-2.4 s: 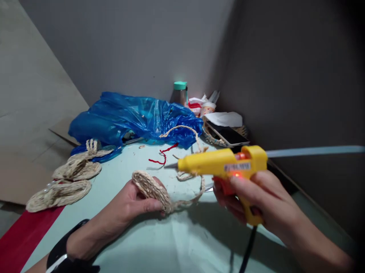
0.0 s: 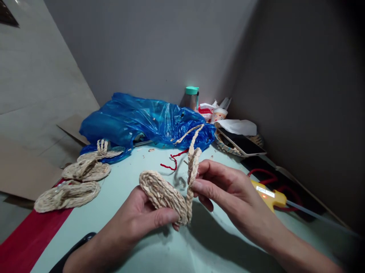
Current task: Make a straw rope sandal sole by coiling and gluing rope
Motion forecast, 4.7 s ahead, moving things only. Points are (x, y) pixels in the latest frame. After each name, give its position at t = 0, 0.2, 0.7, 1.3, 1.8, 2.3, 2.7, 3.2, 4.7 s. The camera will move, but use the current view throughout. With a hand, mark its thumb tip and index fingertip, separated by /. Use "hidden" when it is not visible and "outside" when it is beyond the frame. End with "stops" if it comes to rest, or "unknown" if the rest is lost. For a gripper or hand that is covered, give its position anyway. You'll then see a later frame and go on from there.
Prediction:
coiled straw rope sole with loose rope tail: (165, 196) (169, 201) (172, 207) (173, 210) (173, 211) (173, 210) (173, 209) (174, 205) (158, 185)
left hand: (183, 211)/(182, 208) (186, 216)/(187, 203) (187, 226)/(193, 207) (186, 229)/(193, 207) (190, 229)/(193, 220) (191, 227)/(194, 220) (188, 227)/(186, 209) (190, 222)/(188, 212) (175, 191)/(174, 200)
right hand: (190, 179)/(193, 189) (189, 186)/(192, 193) (188, 197)/(191, 202) (186, 201)/(191, 206) (181, 202)/(188, 208) (179, 202)/(190, 201) (179, 202)/(193, 204) (190, 180)/(184, 189) (196, 212)/(173, 186)

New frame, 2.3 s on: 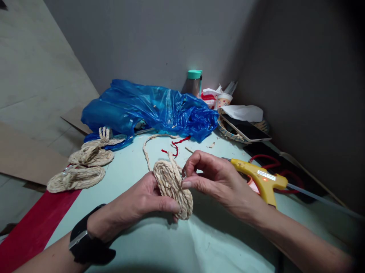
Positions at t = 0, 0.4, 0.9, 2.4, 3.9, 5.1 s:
coiled straw rope sole with loose rope tail: (173, 189) (173, 188) (174, 183) (159, 167) (153, 162) (163, 168)
left hand: (190, 203)/(193, 198) (187, 204)/(186, 189) (189, 199)/(188, 190) (176, 172)/(175, 180) (171, 165)/(172, 160) (177, 175)/(176, 167)
right hand: (179, 181)/(190, 180) (179, 181)/(193, 183) (190, 161)/(184, 169) (195, 191)/(172, 166) (190, 195)/(173, 178) (199, 164)/(192, 154)

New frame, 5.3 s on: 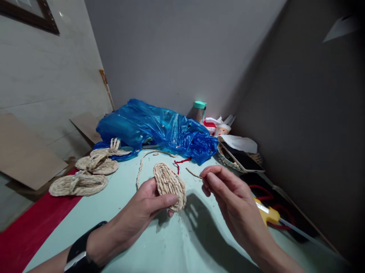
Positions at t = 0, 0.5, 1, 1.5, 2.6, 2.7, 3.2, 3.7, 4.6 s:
coiled straw rope sole with loose rope tail: (169, 187) (175, 195) (173, 190) (174, 191) (165, 179) (159, 174) (166, 181) (170, 186) (165, 184)
left hand: (182, 194)/(179, 187) (183, 203)/(189, 187) (182, 200)/(188, 184) (180, 196)/(187, 181) (171, 179)/(172, 179) (165, 171)/(165, 177) (172, 176)/(178, 173) (176, 186)/(180, 177) (174, 186)/(179, 178)
right hand: (208, 175)/(203, 179) (194, 189)/(215, 213) (209, 185)/(217, 208) (203, 194)/(196, 194) (238, 165)/(245, 196) (237, 165)/(243, 195) (200, 182)/(201, 202) (198, 188)/(194, 192) (194, 205)/(186, 193)

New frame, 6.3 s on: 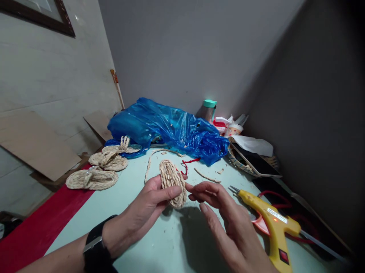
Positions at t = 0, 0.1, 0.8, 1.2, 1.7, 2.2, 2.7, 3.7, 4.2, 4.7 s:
coiled straw rope sole with loose rope tail: (173, 184) (173, 184) (172, 183) (172, 183) (180, 183) (180, 187) (181, 186) (186, 193) (188, 198) (185, 194)
left hand: (185, 186)/(186, 174) (185, 188)/(185, 174) (187, 195)/(183, 185) (190, 192)/(188, 182) (181, 177)/(190, 176) (189, 192)/(193, 178) (192, 200)/(191, 178) (198, 208)/(199, 190) (196, 210)/(199, 187) (196, 204)/(201, 190)
right hand: (202, 204)/(195, 192) (201, 205)/(194, 193) (198, 212)/(190, 199) (199, 209)/(192, 200) (211, 188)/(207, 183) (205, 190)/(210, 193) (201, 194)/(199, 199) (203, 212)/(188, 205) (210, 205)/(196, 194) (198, 211)/(188, 205)

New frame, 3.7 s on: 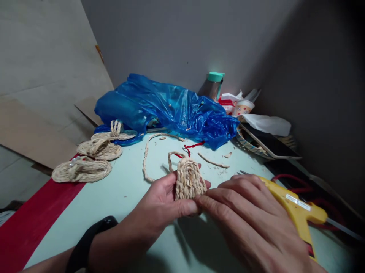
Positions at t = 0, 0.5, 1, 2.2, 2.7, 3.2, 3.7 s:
coiled straw rope sole with loose rope tail: (190, 186) (193, 191) (189, 186) (193, 194) (201, 197) (199, 196) (198, 196)
left hand: (206, 203)/(207, 180) (204, 206)/(206, 177) (204, 198)/(208, 179) (203, 203)/(204, 173) (202, 185)/(205, 169) (198, 185)/(202, 169) (197, 184)/(199, 174)
right hand: (216, 211)/(194, 201) (223, 200)/(204, 187) (207, 208)/(194, 199) (221, 174)/(214, 158) (220, 178)/(215, 157) (220, 177)/(219, 154) (224, 172)/(219, 158)

